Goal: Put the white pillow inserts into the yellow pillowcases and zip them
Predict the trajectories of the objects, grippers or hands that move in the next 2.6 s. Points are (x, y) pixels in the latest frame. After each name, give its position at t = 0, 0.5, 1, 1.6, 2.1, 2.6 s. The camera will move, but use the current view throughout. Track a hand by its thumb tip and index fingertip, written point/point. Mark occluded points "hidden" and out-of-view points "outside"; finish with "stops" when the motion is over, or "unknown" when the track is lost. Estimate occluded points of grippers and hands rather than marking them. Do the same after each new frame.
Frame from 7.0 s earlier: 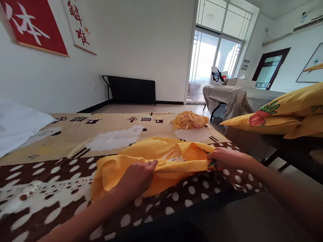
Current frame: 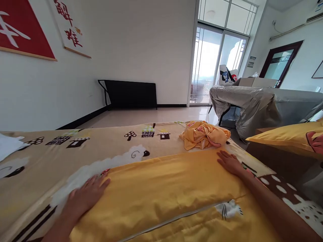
right hand: (216, 160)/(215, 154) (222, 157)/(222, 152) (222, 157)/(222, 152) (223, 156)/(222, 151) (180, 167)/(177, 162) (213, 169)/(209, 160)

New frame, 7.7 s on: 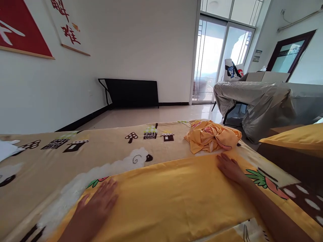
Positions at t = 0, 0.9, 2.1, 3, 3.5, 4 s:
yellow pillowcase with carrot print: (169, 205) (172, 214) (172, 218) (167, 210) (167, 226) (162, 216)
left hand: (115, 196)/(120, 183) (119, 202)/(121, 188) unknown
right hand: (220, 164)/(218, 156) (235, 170)/(233, 161) (224, 193)/(219, 178) (290, 234)/(275, 208) outside/(160, 223) (192, 238)/(181, 212)

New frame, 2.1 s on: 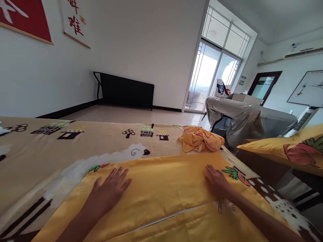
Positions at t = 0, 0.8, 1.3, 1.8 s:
yellow pillowcase with carrot print: (164, 202) (159, 198) (166, 196) (160, 193)
right hand: (207, 181)/(204, 171) (249, 208)/(242, 193) (168, 213)/(160, 195) (183, 206)/(175, 191)

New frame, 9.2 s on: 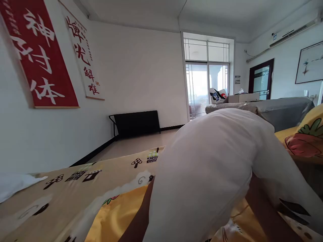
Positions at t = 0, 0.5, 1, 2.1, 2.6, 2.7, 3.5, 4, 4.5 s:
white pillow insert: hidden (201, 203) (189, 210) (212, 198) (185, 200) (184, 212) (202, 204) (190, 205) (192, 193)

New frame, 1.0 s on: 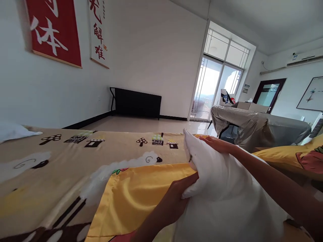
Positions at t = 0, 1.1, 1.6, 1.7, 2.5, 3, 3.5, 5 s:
yellow pillowcase with carrot print: (139, 198) (139, 198) (139, 198) (139, 198) (139, 198) (139, 198) (139, 198) (147, 214)
white pillow insert: (232, 192) (243, 187) (227, 183) (225, 193) (234, 190) (225, 188) (219, 179) (230, 190)
left hand: (194, 192)/(205, 176) (171, 188)/(172, 191) (194, 189)/(189, 164) (194, 188)/(190, 168) (222, 224)/(207, 187) (181, 184)/(180, 184) (172, 183)/(171, 182) (170, 190)/(181, 184)
right hand: (200, 137)/(202, 142) (212, 211)/(204, 207) (223, 166)/(225, 168) (216, 175)/(219, 178) unknown

